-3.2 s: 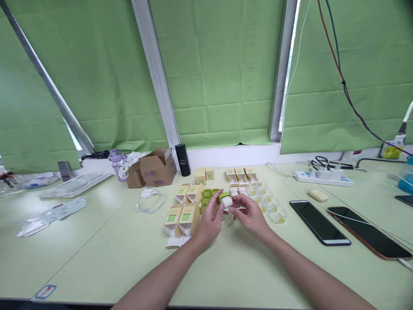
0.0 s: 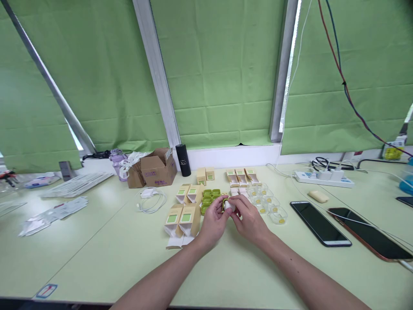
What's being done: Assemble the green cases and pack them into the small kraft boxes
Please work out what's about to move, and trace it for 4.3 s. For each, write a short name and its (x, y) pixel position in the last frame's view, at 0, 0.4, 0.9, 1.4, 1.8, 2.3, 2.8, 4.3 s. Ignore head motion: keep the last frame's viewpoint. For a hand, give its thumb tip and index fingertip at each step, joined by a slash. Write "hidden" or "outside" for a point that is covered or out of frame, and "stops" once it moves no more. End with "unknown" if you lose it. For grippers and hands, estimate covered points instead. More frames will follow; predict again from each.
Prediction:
white rounded insert: (228, 206) (228, 206) (228, 204) (231, 198) (232, 195) (234, 196) (236, 196) hidden
left hand: (234, 207)/(230, 196) (234, 207)/(229, 196) (232, 207)/(228, 194) (228, 204)/(223, 191) (223, 206)/(224, 194) (223, 209)/(231, 197) (226, 207)/(226, 193) (227, 213)/(225, 191)
right hand: (233, 210)/(226, 203) (234, 211)/(226, 203) (235, 210)/(229, 196) (233, 204)/(234, 194) (235, 199)/(236, 192) (235, 198)/(235, 194) (236, 199)/(231, 192) (234, 203)/(232, 198)

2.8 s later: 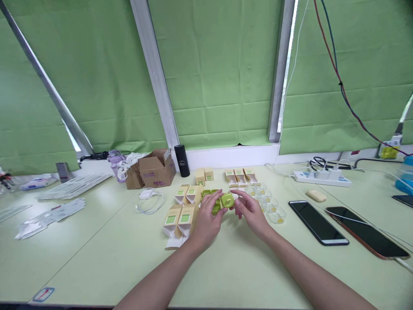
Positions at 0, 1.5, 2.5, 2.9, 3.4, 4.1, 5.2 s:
green case lid: (227, 201) (230, 203) (214, 195) (212, 195) (213, 194) (208, 180) (213, 188)
white rounded insert: (234, 196) hidden (220, 195) (219, 194) (219, 192) (213, 179) (218, 189)
clear plastic case base: (276, 215) (276, 215) (276, 214) (258, 216) (228, 218) (232, 195) (226, 198)
left hand: (225, 207)/(225, 193) (226, 213)/(224, 192) (221, 199)/(218, 191) (220, 198)/(217, 191) (219, 198)/(216, 190) (214, 181)/(212, 178) (219, 194)/(212, 182)
right hand: (235, 199)/(230, 192) (233, 203)/(231, 198) (281, 212)/(274, 207) (268, 218)/(262, 222) (233, 226)/(229, 208) (235, 184)/(232, 190) (230, 195)/(231, 188)

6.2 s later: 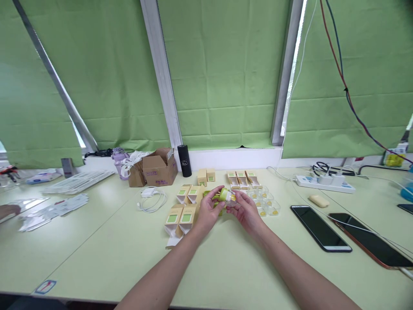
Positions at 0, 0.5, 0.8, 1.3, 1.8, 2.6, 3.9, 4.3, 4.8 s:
green case lid: (223, 195) (224, 195) (225, 195) (227, 196) (231, 191) (229, 195) (236, 190) (234, 190) (227, 197)
left hand: (228, 202)/(224, 187) (227, 203)/(221, 184) (227, 202)/(216, 182) (227, 202)/(217, 183) (228, 201)/(218, 185) (231, 202)/(222, 188) (229, 202)/(225, 192) (229, 201)/(224, 191) (232, 203)/(222, 188)
right hand: (236, 193)/(232, 193) (236, 194)/(232, 193) (236, 194)/(232, 194) (236, 194)/(232, 193) (235, 197)/(236, 191) (230, 200)/(234, 187) (239, 192)/(237, 191) (240, 193)/(238, 191) (230, 201)/(238, 187)

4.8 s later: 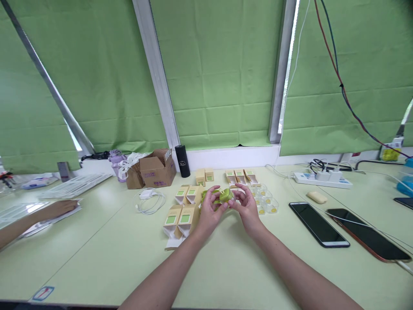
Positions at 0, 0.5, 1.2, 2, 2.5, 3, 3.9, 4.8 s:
green case lid: (225, 196) (228, 207) (235, 221) stops
clear plastic case base: (231, 197) (234, 208) (236, 229) stops
small kraft box: (230, 177) (230, 177) (230, 176) (222, 175) (215, 187) (224, 197) (221, 197) (225, 196)
left hand: (230, 202)/(220, 188) (231, 218)/(232, 201) (238, 233)/(240, 220) (214, 187)/(218, 189) (212, 185)/(214, 190) (223, 201)/(219, 188) (220, 200)/(215, 186) (220, 193)/(218, 190)
right hand: (228, 201)/(236, 186) (241, 188)/(239, 184) (230, 186)/(232, 189) (229, 193)/(221, 186) (227, 220)/(224, 225) (241, 201)/(236, 192) (243, 200)/(237, 191) (237, 202)/(227, 194)

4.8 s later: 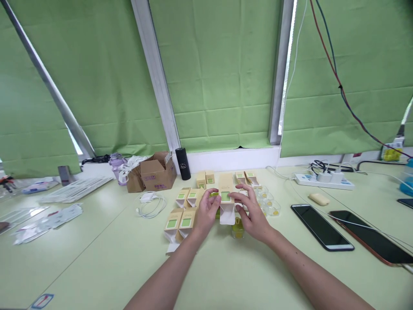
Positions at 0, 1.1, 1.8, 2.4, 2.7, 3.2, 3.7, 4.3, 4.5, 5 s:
left hand: (221, 195)/(219, 193) (225, 202)/(223, 191) (228, 204)/(227, 190) (235, 215)/(227, 188) (233, 212)/(227, 188) (228, 205)/(223, 189) (226, 202)/(223, 191) stops
right hand: (239, 205)/(228, 196) (235, 205)/(231, 193) (236, 203)/(234, 191) (237, 199)/(237, 189) (236, 199)/(236, 190) (236, 202)/(233, 191) (237, 204)/(232, 193) stops

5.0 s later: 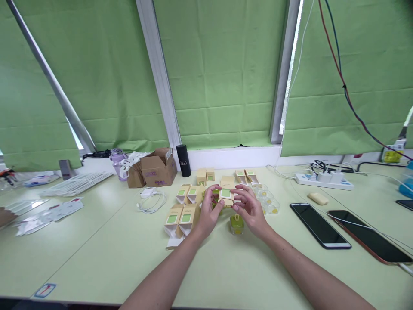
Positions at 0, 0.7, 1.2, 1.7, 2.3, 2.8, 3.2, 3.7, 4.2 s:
green case lid: (237, 222) (237, 222) (237, 222) (237, 222) (237, 222) (237, 222) (237, 222) (236, 220) (241, 215)
small kraft box: (226, 195) (227, 195) (227, 195) (227, 195) (226, 193) (226, 187) (219, 189) (219, 191) (226, 215)
left hand: (225, 199)/(222, 190) (226, 197)/(223, 190) (226, 196)/(223, 190) (226, 196)/(222, 191) (224, 198)/(223, 188) (224, 198)/(218, 185) (225, 196)/(219, 194) (219, 195)/(213, 186) (222, 220)/(223, 208)
right hand: (234, 205)/(231, 192) (233, 204)/(232, 193) (233, 202)/(231, 194) (233, 200)/(231, 194) (232, 201)/(230, 192) (230, 209)/(226, 195) (233, 209)/(228, 194) (236, 226)/(235, 219) (242, 220)/(243, 215)

